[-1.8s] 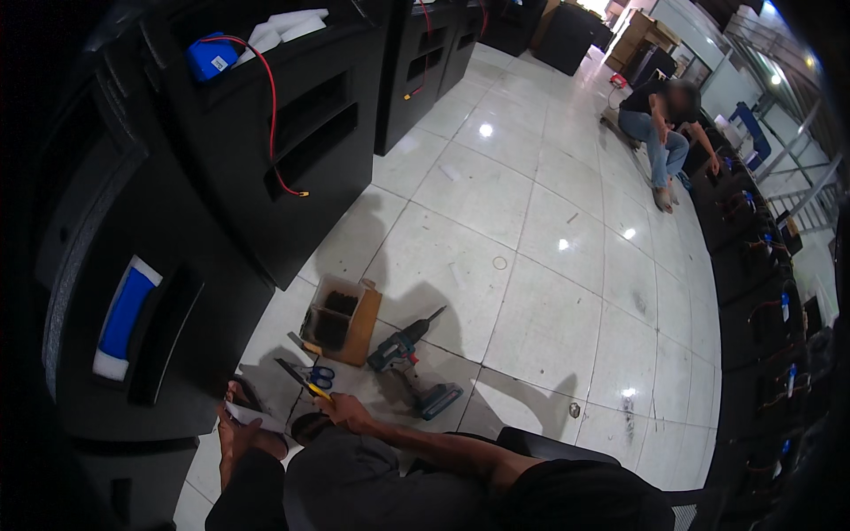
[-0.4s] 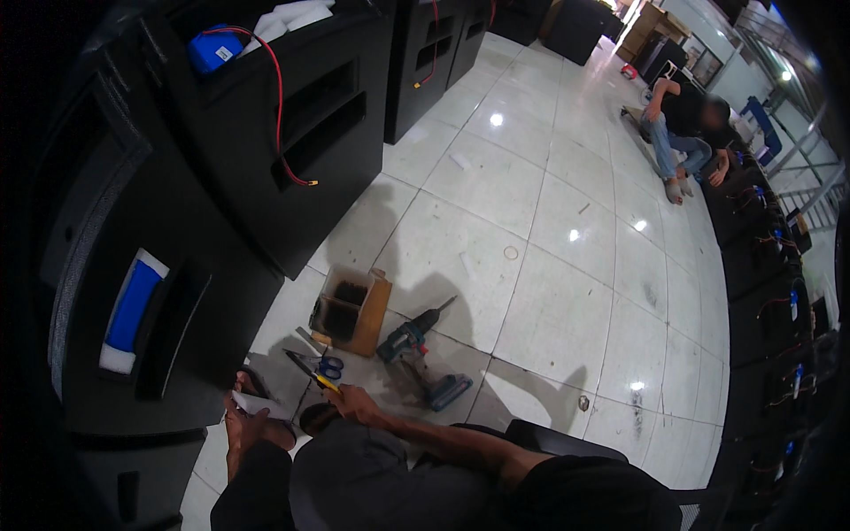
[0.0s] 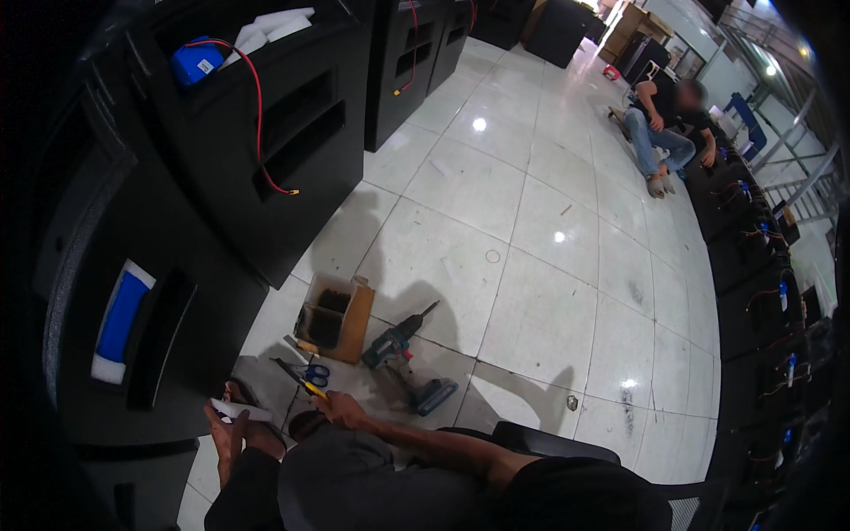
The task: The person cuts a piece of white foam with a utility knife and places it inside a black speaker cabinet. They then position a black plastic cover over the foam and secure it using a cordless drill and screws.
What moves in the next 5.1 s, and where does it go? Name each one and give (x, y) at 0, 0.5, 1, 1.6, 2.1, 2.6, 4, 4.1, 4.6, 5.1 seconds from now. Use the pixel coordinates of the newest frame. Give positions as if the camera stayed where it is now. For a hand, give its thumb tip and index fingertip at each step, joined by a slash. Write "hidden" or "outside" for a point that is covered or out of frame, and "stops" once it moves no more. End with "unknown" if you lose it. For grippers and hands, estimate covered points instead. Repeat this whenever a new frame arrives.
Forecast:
white foam strip: (242, 410) (242, 415) (245, 413) (249, 416) (251, 414) (252, 415) (271, 382) (271, 384) (312, 401) (290, 398)
yellow utility knife: (309, 386) (309, 384) (311, 385) (311, 387) (313, 387) (314, 388) (307, 383) (310, 384) (339, 385) (325, 382)
left hand: (243, 415)/(211, 396) (243, 420)/(212, 399) (248, 421)/(217, 398) (249, 423)/(220, 399) (251, 421)/(221, 398) (252, 422)/(220, 398) (290, 388)/(253, 376) (292, 389)/(254, 379) (287, 385)/(294, 389) (256, 384)/(257, 379)
right hand: (313, 397)/(327, 405) (313, 397)/(324, 403) (315, 396)/(327, 404) (315, 398)/(326, 405) (316, 397)/(331, 405) (316, 399)/(330, 406) (322, 397)/(321, 386) (325, 398)/(323, 386) (338, 411)/(355, 390) (329, 404)/(342, 398)

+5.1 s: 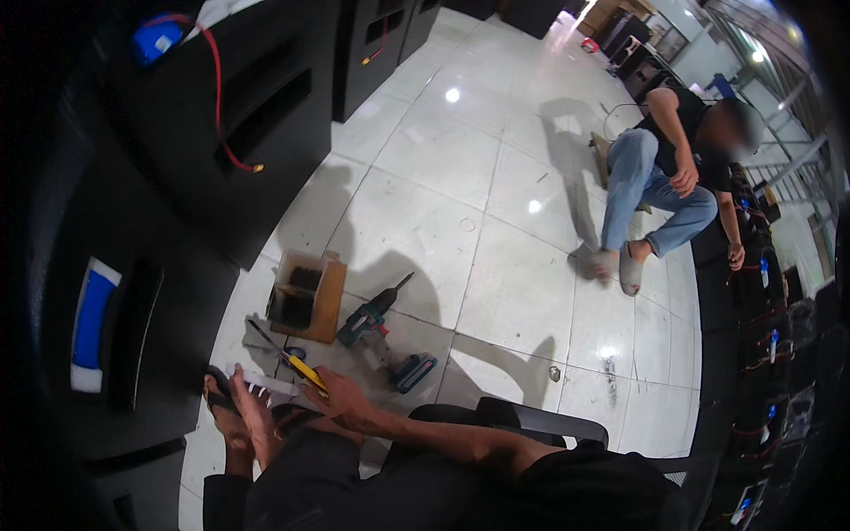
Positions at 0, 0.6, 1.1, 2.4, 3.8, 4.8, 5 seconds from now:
white foam strip: (266, 384) (219, 343) hidden (371, 438) (347, 484) (335, 481) (323, 467)
yellow utility knife: (297, 364) (439, 326) (457, 457) (442, 506) outside outside outside
left hand: (230, 372)/(232, 366) (181, 336)/(185, 328) (313, 26)/(292, 3) (400, 442)/(394, 367) (363, 489)/(370, 442) (351, 484)/(347, 431) (337, 470)/(320, 411)
right hand: (303, 387)/(317, 379) (427, 347)/(413, 368) (446, 468)/(448, 476) (457, 515)/(444, 518) outside outside outside

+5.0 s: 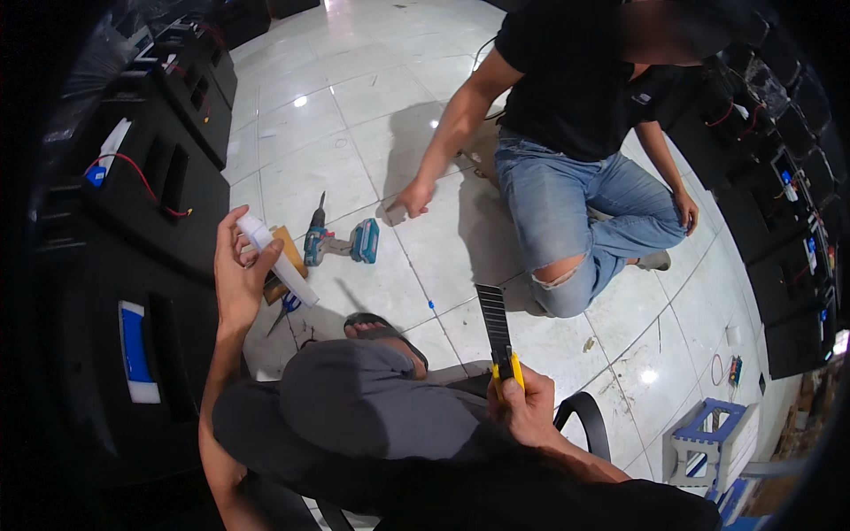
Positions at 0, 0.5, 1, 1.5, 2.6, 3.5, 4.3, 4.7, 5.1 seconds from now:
white foam strip: (276, 259) (280, 256) (265, 247) (258, 244) (262, 243) (250, 273) (244, 284) (245, 281) (244, 273)
yellow utility knife: (505, 360) (470, 364) (490, 354) (443, 360) (420, 367) (383, 372) (364, 397) (359, 420) (345, 422)
left hand: (277, 245)/(247, 209) (274, 234)/(247, 202) (249, 223)/(221, 200) (238, 220)/(215, 204) (239, 216)/(213, 199) (227, 252)/(206, 230) (225, 262)/(203, 241) (216, 257)/(201, 238) (215, 251)/(200, 233)
right hand: (502, 380)/(489, 389) (468, 385)/(466, 392) (488, 375)/(481, 389) (438, 388)/(448, 385) (423, 396)/(426, 393) (393, 400)/(402, 401) (372, 431)/(377, 423) (373, 442)/(378, 438) (357, 448)/(371, 434)

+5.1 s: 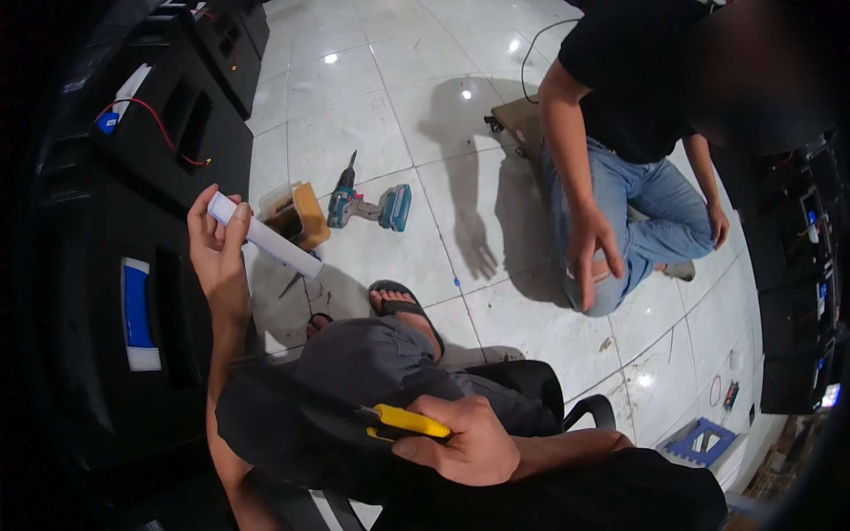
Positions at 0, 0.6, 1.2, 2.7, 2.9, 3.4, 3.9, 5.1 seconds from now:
white foam strip: (264, 236) (247, 243) (240, 247) (248, 242) (237, 241) (225, 242) (271, 267) (332, 275)
yellow utility knife: (376, 418) (383, 410) (487, 310) (461, 299) (413, 231) (338, 219) (401, 248) (430, 275)
left hand: (234, 211)/(217, 187) (218, 215)/(202, 197) (210, 216)/(197, 199) (220, 210)/(206, 192) (206, 217)/(196, 196) (193, 224)/(184, 204) (273, 252)/(238, 234) (352, 286)/(312, 262)
right hand: (390, 449)/(402, 431) (401, 447)/(404, 433) (487, 316)/(499, 333) (460, 310)/(476, 326) (409, 251)/(423, 276) (342, 248)/(354, 274) (406, 263)/(419, 292) (435, 299)/(442, 304)

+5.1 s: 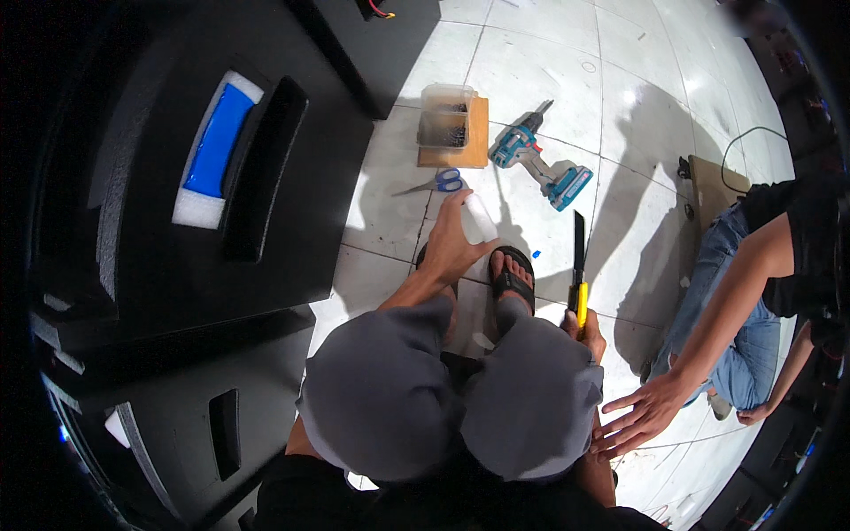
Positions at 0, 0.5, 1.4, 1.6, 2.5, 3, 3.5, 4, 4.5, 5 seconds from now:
white foam strip: (478, 219) (473, 225) (475, 212) (405, 148) (225, 138) (233, 131) (243, 133) (234, 133) stops
yellow utility knife: (578, 287) (625, 296) (586, 266) (591, 262) (615, 215) (280, 78) (283, 80) (279, 76) (285, 68) (270, 71)
left hand: (491, 242)/(465, 193) (487, 245)/(464, 199) (495, 229)/(451, 193) (396, 153)/(371, 155) (206, 152)/(227, 159) (211, 148)/(235, 152) (260, 163)/(248, 156) (299, 172)/(242, 139) (314, 164)/(244, 134) (316, 163)/(242, 141)
right hand: (569, 313)/(569, 320) (613, 317)/(603, 326) (579, 290)/(577, 298) (592, 294)/(583, 298) (604, 239)/(595, 243) (254, 115)/(276, 101) (242, 128)/(276, 109) (245, 124)/(264, 107) (257, 112)/(264, 88) (256, 115)/(256, 84)

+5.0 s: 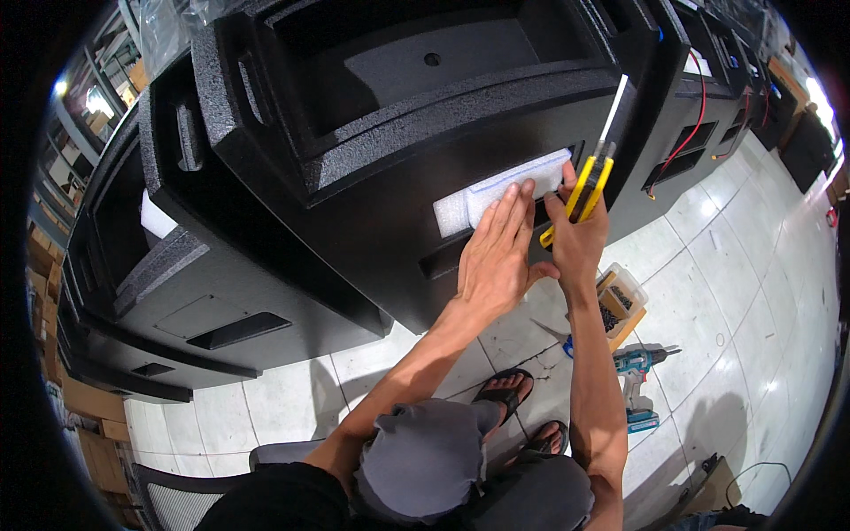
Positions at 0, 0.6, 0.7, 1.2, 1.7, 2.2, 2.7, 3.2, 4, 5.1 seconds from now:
white foam strip: (518, 187) (542, 219) (567, 245) (629, 383) (596, 411) (595, 414) (598, 413) hidden hidden hidden
yellow utility knife: (590, 179) (635, 216) (656, 267) (643, 458) (590, 472) (578, 458) (576, 472) (629, 461) (634, 422) (631, 422)
left hand: (550, 274)/(525, 199) (554, 302)/(548, 257) (562, 307)/(556, 282) (631, 398)/(636, 335) (588, 429)/(613, 392) (584, 431)/(607, 397) (586, 424)/(599, 404) unknown
right hand: (552, 195)/(570, 171) (578, 231)/(596, 225) (598, 272)/(621, 267) (613, 453)/(625, 453) (576, 482)/(584, 480) (564, 469)/(573, 469) (558, 478)/(561, 480) (611, 477)/(614, 470) (618, 445)/(607, 440) (615, 448)/(608, 440)

